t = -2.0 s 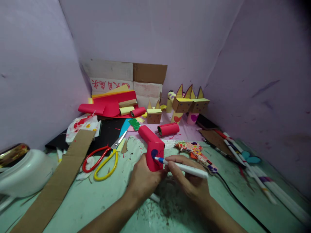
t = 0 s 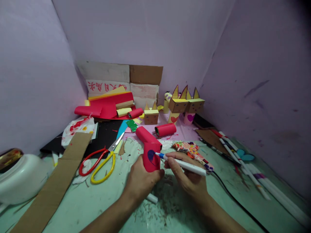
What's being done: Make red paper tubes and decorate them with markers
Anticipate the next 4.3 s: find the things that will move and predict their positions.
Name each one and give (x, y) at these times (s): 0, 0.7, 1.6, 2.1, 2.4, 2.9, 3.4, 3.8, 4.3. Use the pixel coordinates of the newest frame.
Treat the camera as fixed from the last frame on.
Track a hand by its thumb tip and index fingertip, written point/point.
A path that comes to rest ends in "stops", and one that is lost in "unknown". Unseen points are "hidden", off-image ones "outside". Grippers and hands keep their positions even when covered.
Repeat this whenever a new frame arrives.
right hand: (168, 158)/(164, 158) (168, 163)/(163, 166) (166, 163)/(161, 163) (167, 163)/(162, 165) (167, 163)/(162, 166) (167, 164)/(163, 167) (168, 163)/(164, 167) (169, 158)/(165, 158) (170, 159)/(166, 162)

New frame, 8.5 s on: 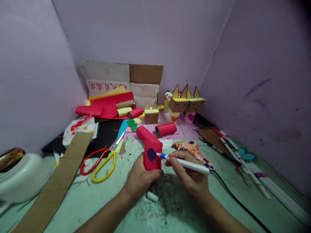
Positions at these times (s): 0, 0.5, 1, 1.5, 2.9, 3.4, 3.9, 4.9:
right hand: (170, 158)/(167, 159) (169, 160)/(166, 164) (168, 161)/(165, 164) (170, 158)/(168, 162) (169, 160)/(168, 168) (169, 162)/(168, 168) (169, 161)/(168, 167) (171, 159)/(169, 163)

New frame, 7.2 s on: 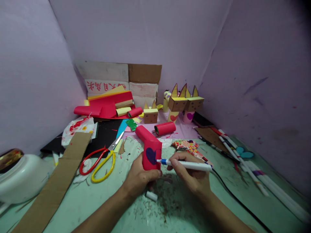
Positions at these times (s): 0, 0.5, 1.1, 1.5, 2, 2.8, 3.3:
white marker with blue tip: (185, 165) (185, 162) (184, 164) (183, 166) (184, 164) (188, 160) (187, 162)
right hand: (171, 158)/(170, 166) (171, 156)/(169, 161) (170, 159)/(167, 165) (169, 161)/(167, 167) (171, 158)/(169, 165) (175, 154)/(173, 159) (173, 156)/(171, 162)

